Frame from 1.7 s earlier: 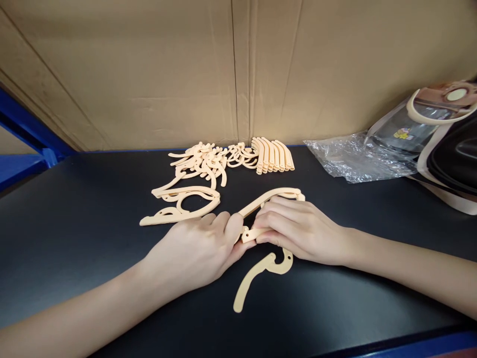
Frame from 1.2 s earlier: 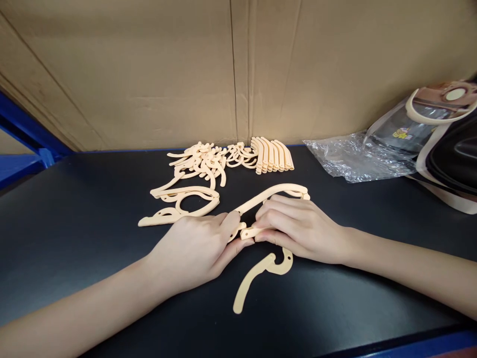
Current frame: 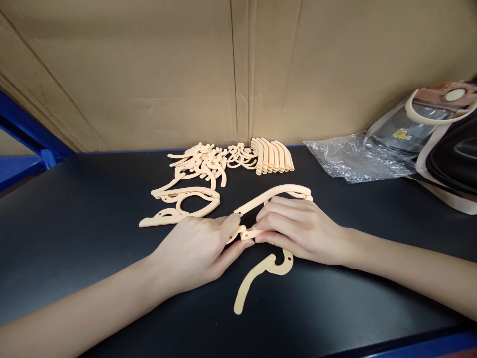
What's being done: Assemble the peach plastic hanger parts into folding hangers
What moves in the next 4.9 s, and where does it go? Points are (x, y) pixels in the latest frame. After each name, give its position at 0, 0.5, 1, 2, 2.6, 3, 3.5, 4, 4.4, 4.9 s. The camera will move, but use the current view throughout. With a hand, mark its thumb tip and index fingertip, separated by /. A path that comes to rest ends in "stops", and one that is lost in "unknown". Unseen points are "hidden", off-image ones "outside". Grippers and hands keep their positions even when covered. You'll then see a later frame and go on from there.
peach folding hanger frame: (277, 209) (276, 209) (275, 210) (270, 213) (270, 216) (268, 220) (270, 216) (270, 212) (271, 218) (264, 217)
peach curved hanger clip: (234, 235) (237, 236) hidden hidden (234, 248) (231, 252) (234, 220) (253, 218) (256, 236) (252, 235)
left hand: (246, 238)/(226, 245) (253, 242)/(230, 239) (251, 242)/(225, 242) (247, 243)/(224, 245) (251, 244)/(229, 248) (252, 252)/(231, 251) (235, 265)/(249, 263) (232, 239)/(252, 241) (236, 251)/(253, 261) (227, 231)/(244, 252)
right hand: (259, 236)/(260, 234) (258, 239)/(259, 236) (260, 239)/(258, 238) (257, 238)/(257, 240) (258, 245)/(259, 244) (266, 207)/(267, 214) (266, 197)/(258, 197) (270, 192)/(262, 198) (270, 195)/(259, 188) (268, 200)/(254, 192)

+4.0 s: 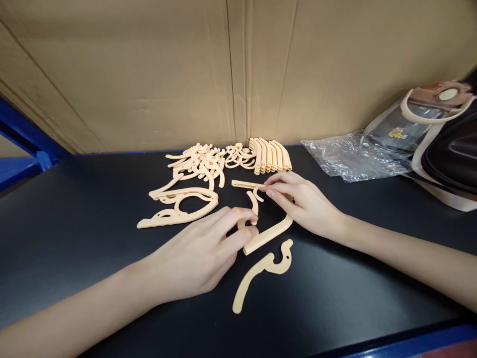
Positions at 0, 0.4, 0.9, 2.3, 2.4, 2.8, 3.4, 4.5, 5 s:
peach folding hanger frame: (268, 211) (269, 218) (262, 216) (260, 217) (258, 217) (262, 222) (240, 237) (243, 223) (240, 224)
peach curved hanger clip: (251, 218) (254, 236) (251, 234) (245, 221) (240, 220) (247, 214) (240, 212) (240, 207) (244, 204)
peach curved hanger clip: (260, 266) (260, 266) (260, 266) (260, 266) (260, 266) (260, 266) (260, 266) (260, 266) (263, 279)
left hand: (231, 238)/(250, 240) (234, 251)/(252, 260) (225, 231)/(242, 252) (237, 233)/(248, 243) (235, 227)/(241, 237) (237, 225)/(242, 222) (237, 226)/(242, 221) (250, 245)/(245, 244) (247, 240)/(235, 242)
right hand: (268, 191)/(260, 197) (268, 195)/(258, 188) (267, 199)/(252, 191) (268, 198)/(257, 195) (269, 198)/(257, 195) (268, 199)/(257, 200) (264, 219)/(249, 217) (255, 231)/(245, 213) (267, 307)/(269, 262)

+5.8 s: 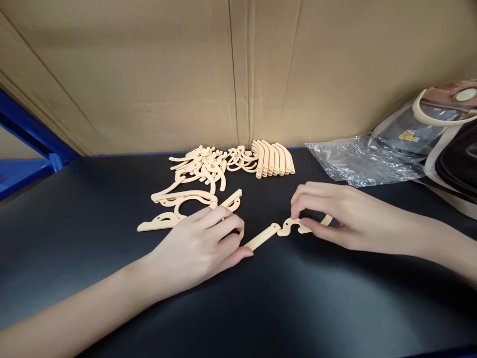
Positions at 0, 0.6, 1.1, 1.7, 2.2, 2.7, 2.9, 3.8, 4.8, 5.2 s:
peach folding hanger frame: (236, 229) (235, 226) (234, 229) (234, 225) (233, 222) (238, 224) (238, 224) (241, 227) (249, 226) (247, 231)
peach curved hanger clip: (230, 208) (231, 207) (233, 207) (232, 204) (230, 201) (241, 203) (242, 202) (244, 202) hidden hidden
peach curved hanger clip: (307, 227) (313, 225) (317, 221) (305, 234) (305, 237) (304, 242) (303, 244) (303, 256) (271, 225) (275, 235)
left hand: (250, 246)/(232, 246) (275, 244)/(274, 242) (268, 246)/(266, 255) (280, 249)/(268, 257) (282, 248)/(269, 252) (282, 253)/(272, 257) (282, 251)/(271, 258) (288, 259)/(265, 266) (255, 217)/(262, 205) (256, 218)/(264, 216)
right hand: (303, 228)/(299, 229) (306, 222)/(291, 226) (292, 236)/(280, 217) (293, 237)/(291, 239) (295, 246)/(299, 250) (293, 248)/(310, 255) (291, 248)/(308, 257) (289, 262)/(305, 264) (296, 228)/(281, 225) (292, 248)/(281, 242)

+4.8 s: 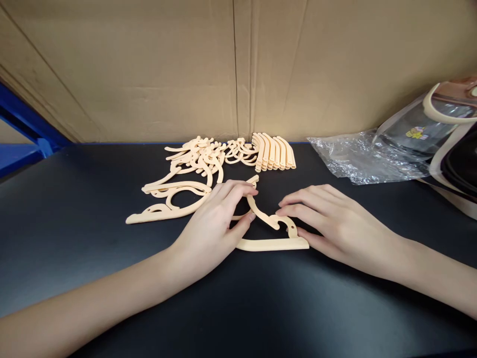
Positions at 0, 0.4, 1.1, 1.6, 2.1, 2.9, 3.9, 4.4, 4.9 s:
peach folding hanger frame: (246, 221) (243, 225) (250, 225) (256, 233) (283, 244) (285, 231) (273, 205) (175, 190) (173, 198)
peach curved hanger clip: hidden hidden (247, 192) (248, 212) (265, 233) (273, 216) (198, 189) (163, 176) (161, 188)
peach curved hanger clip: (268, 220) (273, 230) (271, 243) (276, 230) (289, 229) (274, 241) (262, 217) (161, 192) (159, 204)
left hand: (252, 211)/(260, 199) (253, 213)/(262, 211) (239, 200)/(256, 187) (236, 204)/(257, 191) (249, 229)/(277, 198) (268, 248)/(275, 198) (257, 221)/(265, 187) (170, 197)/(168, 160) (161, 210)/(165, 178)
right hand: (295, 224)/(279, 220) (290, 245)/(278, 238) (298, 262)/(274, 256) (300, 221)/(274, 218) (294, 211)/(285, 200) (296, 197)/(290, 196) (298, 197)/(297, 211) (296, 187)/(289, 198) (294, 194)/(290, 200)

